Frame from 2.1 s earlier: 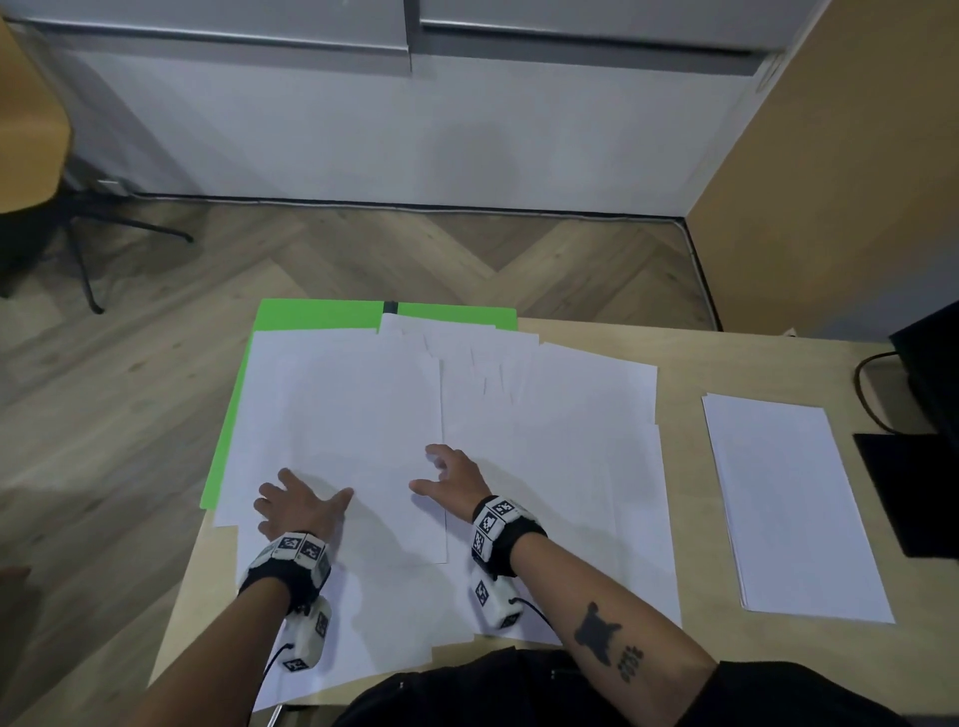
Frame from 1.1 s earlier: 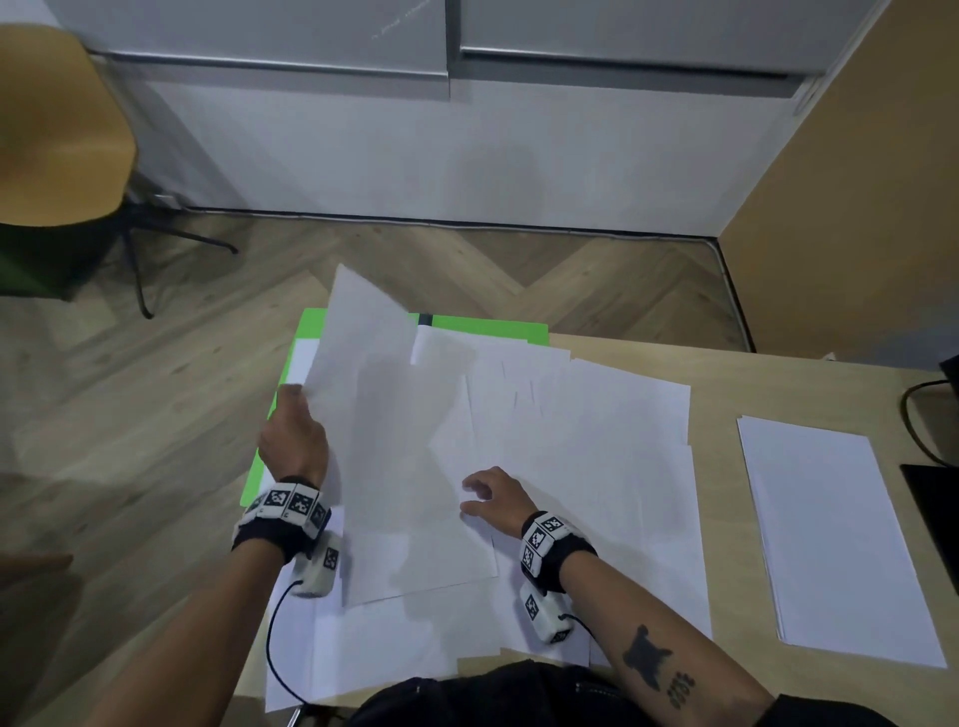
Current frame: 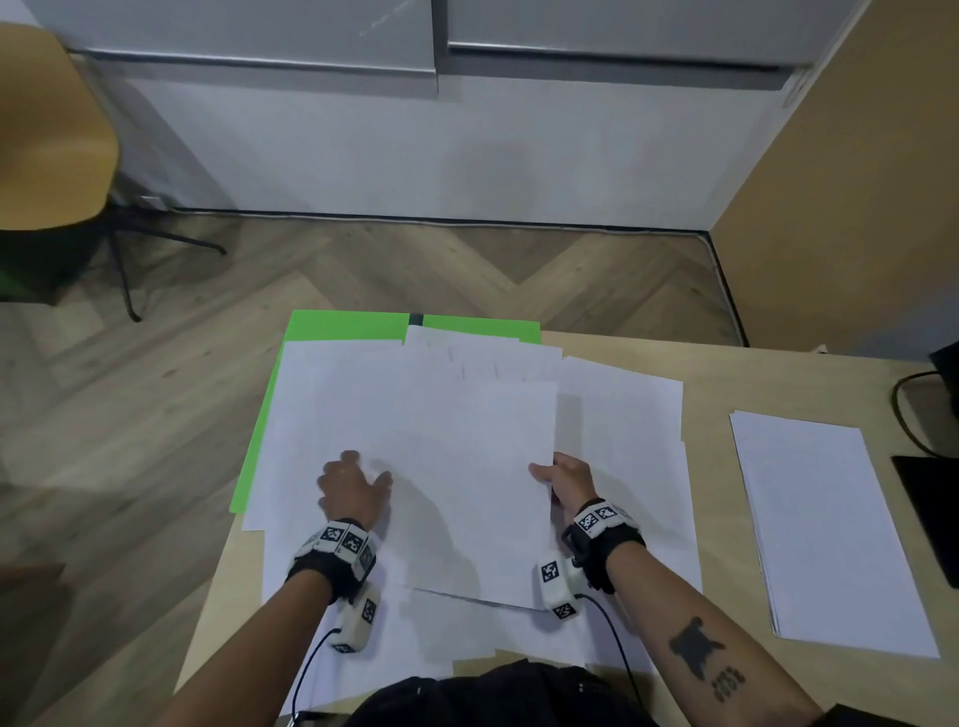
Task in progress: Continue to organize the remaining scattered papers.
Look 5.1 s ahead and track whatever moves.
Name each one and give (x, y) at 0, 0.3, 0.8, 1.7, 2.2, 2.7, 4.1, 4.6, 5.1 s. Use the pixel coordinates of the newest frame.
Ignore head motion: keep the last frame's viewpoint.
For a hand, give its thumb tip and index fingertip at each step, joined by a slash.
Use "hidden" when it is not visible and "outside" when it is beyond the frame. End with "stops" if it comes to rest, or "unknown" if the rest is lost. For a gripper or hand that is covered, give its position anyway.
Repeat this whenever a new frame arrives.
bunch of white paper sheets: (479, 487) (530, 509) (538, 516) (553, 598) (516, 515) (547, 521) (540, 529) (539, 535) (536, 564)
white paper sheet: hidden (401, 501) (431, 507) (478, 433) hidden hidden hidden hidden hidden
few white paper sheets: hidden hidden hidden hidden hidden (408, 475) (427, 404) (418, 397) (479, 272)
left hand: (390, 476)/(361, 465) (394, 489)/(329, 462) (366, 484)/(360, 473) (410, 397)/(416, 394) (454, 474)/(458, 475) (409, 481)/(336, 464) (360, 393)/(353, 404) (355, 388)/(337, 404) (391, 294)/(391, 285)
right hand: (530, 475)/(537, 474) (573, 497)/(600, 495) (585, 508)/(606, 506) (567, 493)/(576, 488) (535, 500)/(541, 487) (576, 501)/(596, 491) (571, 509)/(592, 502) (575, 514)/(591, 507) unknown

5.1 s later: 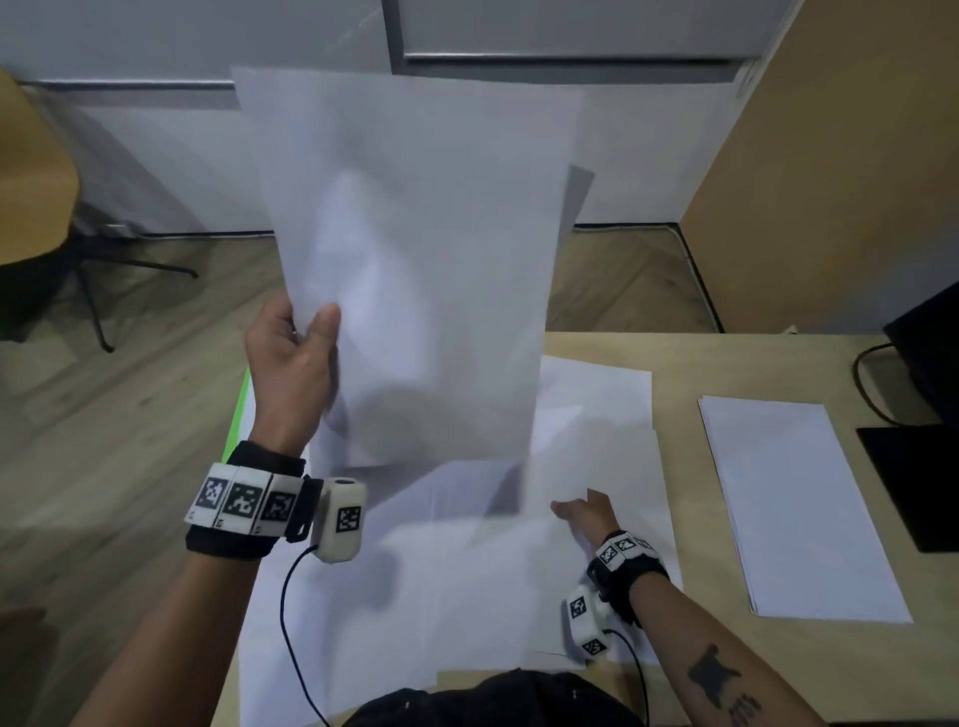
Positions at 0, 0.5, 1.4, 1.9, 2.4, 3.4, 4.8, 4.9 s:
bunch of white paper sheets: (516, 564) (512, 599) (479, 426) (521, 314) (503, 434) (508, 439) stops
few white paper sheets: (420, 277) (466, 452) hidden hidden hidden hidden hidden hidden
left hand: (332, 304)/(330, 295) (405, 444)/(407, 444) (443, 438)/(432, 420) (458, 362)/(463, 328) (444, 428)/(444, 405) (473, 437)/(465, 403) (463, 486)/(451, 455) (458, 480)/(450, 447)

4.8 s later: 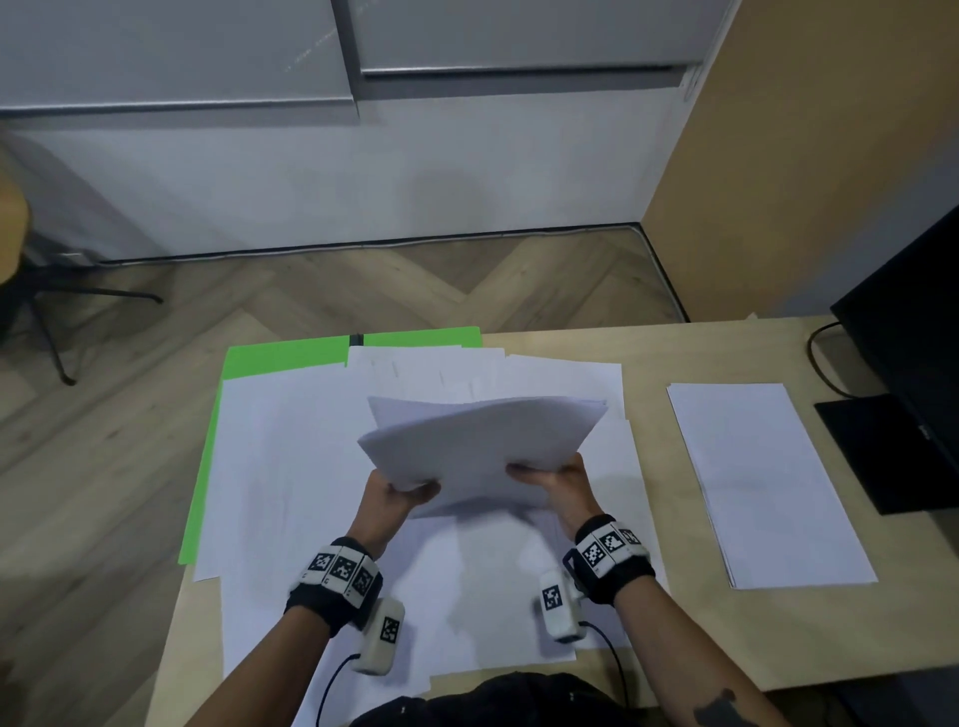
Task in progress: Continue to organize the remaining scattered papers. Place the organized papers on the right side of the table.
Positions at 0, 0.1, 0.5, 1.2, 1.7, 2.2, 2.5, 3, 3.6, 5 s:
bunch of white paper sheets: (479, 447) (480, 442) (477, 439) (475, 438) (485, 431) (624, 454) (720, 467) (785, 476) (786, 476) (764, 477)
left hand: (443, 487)/(429, 457) (437, 481)/(427, 449) (415, 447)/(414, 429) (406, 454)/(408, 437) (402, 452)/(403, 445) (538, 440)/(533, 426) (637, 461)/(632, 450) (702, 466)/(707, 458) (693, 472)/(707, 467) (451, 529)/(410, 499)
right hand: (506, 476)/(517, 454) (510, 467)/(524, 447) (539, 438)/(536, 426) (544, 446)/(541, 425) (559, 449)/(560, 443) (678, 439)/(682, 414) (761, 454)/(760, 436) (814, 466)/(808, 453) (823, 469)/(837, 464) (523, 513)/(525, 477)

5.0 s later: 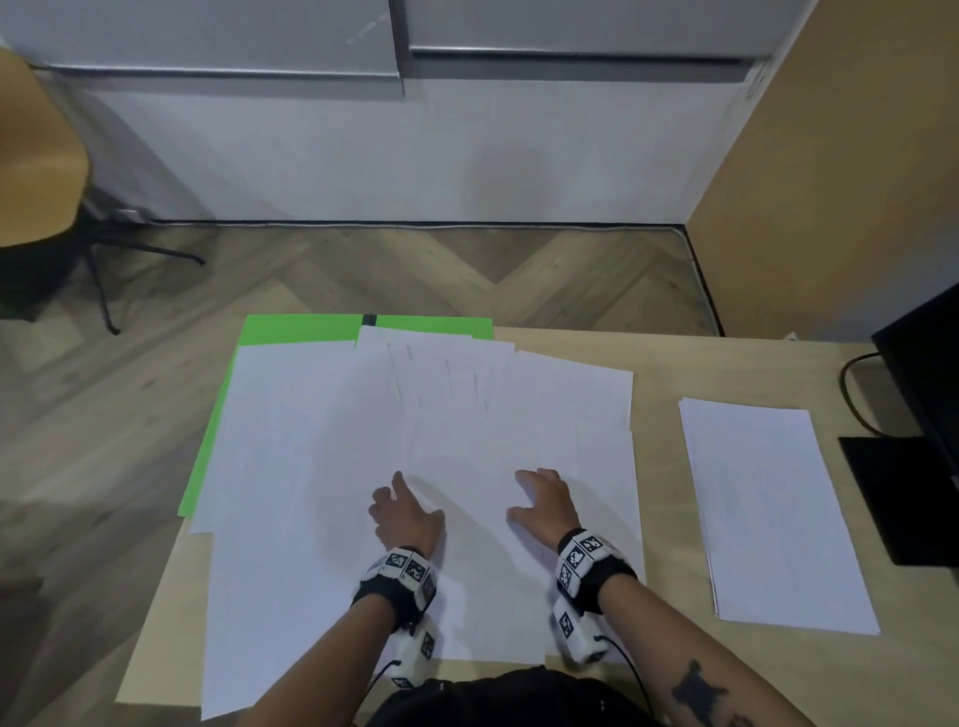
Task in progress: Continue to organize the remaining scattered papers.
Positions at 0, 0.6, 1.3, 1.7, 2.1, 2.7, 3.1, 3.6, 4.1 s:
bunch of white paper sheets: (479, 540) (475, 527) (473, 498) (455, 470) (468, 413) (473, 485) (482, 531) (486, 529) (475, 533)
few white paper sheets: hidden hidden hidden hidden hidden (349, 463) (357, 467) (352, 450) (374, 335)
left hand: (436, 518)/(401, 483) (422, 501)/(410, 486) (436, 470)/(425, 460) (403, 465)/(413, 453) (412, 432)/(413, 415) (343, 479)/(320, 468) (334, 508)/(287, 485) (296, 469)/(293, 488) (290, 339)/(291, 370)
right hand: (510, 511)/(518, 475) (501, 515)/(510, 483) (512, 483)/(531, 464) (493, 467)/(502, 456) (502, 431)/(518, 393) (510, 465)/(510, 441) (525, 511)/(529, 493) (530, 513)/(531, 498) (527, 490)/(531, 512)

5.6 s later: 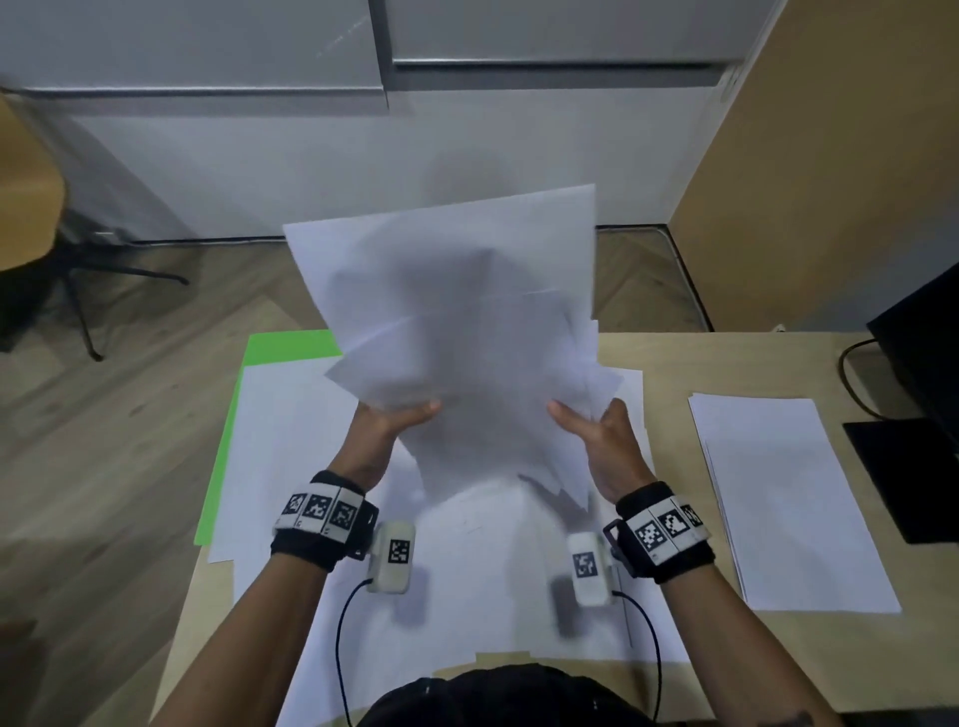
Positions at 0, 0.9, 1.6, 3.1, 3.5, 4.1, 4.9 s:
bunch of white paper sheets: (472, 360) (503, 417) (532, 476) (502, 511) (514, 515) (519, 512) (504, 522)
white paper sheet: hidden hidden hidden hidden hidden (375, 478) (404, 377)
left hand: (438, 406)/(430, 383) (463, 431)/(459, 401) (377, 485)/(311, 486) (420, 505)/(428, 499) (412, 493)/(385, 483) (393, 497)/(310, 485) (399, 386)/(373, 370)
right hand: (553, 409)/(555, 411) (537, 426)/(543, 399) (568, 479)/(580, 458) (541, 484)/(546, 486) (542, 503)/(551, 481) (542, 501)/(552, 480) (539, 508)/(538, 488)

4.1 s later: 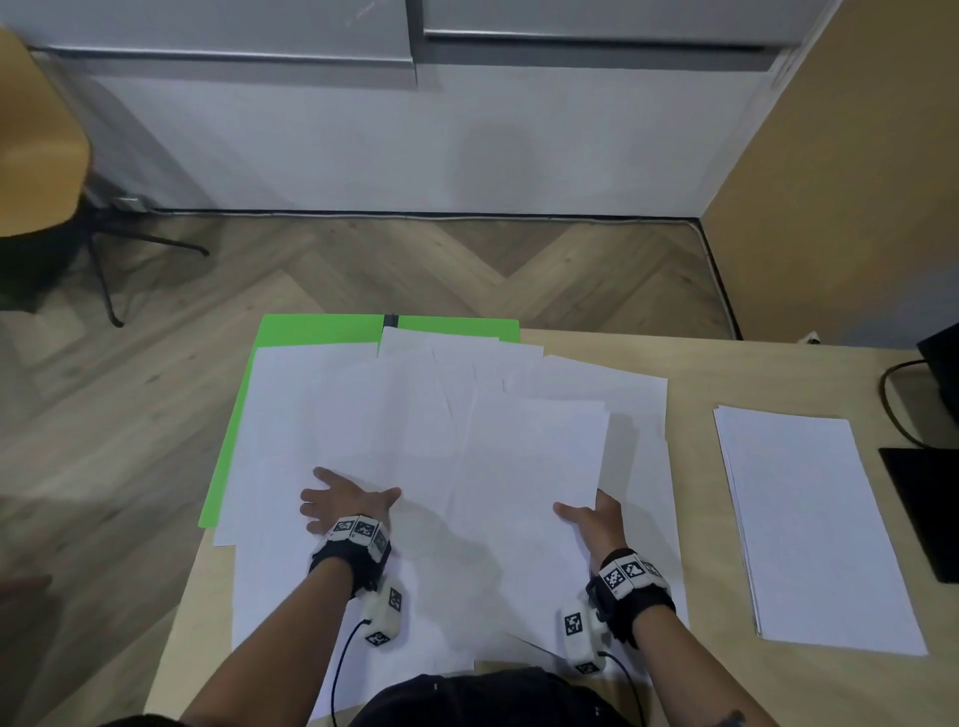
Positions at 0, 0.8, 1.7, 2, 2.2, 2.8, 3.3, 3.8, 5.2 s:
bunch of white paper sheets: (527, 517) (512, 528) (504, 519) (532, 524) (540, 529) (540, 529) (525, 524) (494, 595) (492, 355)
white paper sheet: (382, 472) (417, 377) (493, 503) hidden hidden hidden hidden hidden hidden
few white paper sheets: hidden hidden hidden (426, 525) (432, 525) (436, 521) (423, 462) (489, 376) hidden
left hand: (399, 492)/(316, 475) (412, 386)/(385, 367) (444, 518)/(426, 517) (431, 508)/(385, 472) (430, 507)/(386, 475) (417, 482)/(407, 470) (404, 400)/(391, 419) (419, 321)/(419, 337) (443, 395)/(440, 365)
right hand: (552, 509)/(564, 487) (549, 516)/(549, 495) (531, 520)/(540, 497) (564, 522)/(577, 499) (573, 528)/(587, 507) (574, 530)/(585, 509) (556, 524)/(558, 504) (534, 519)/(537, 520) (555, 409)/(547, 402)

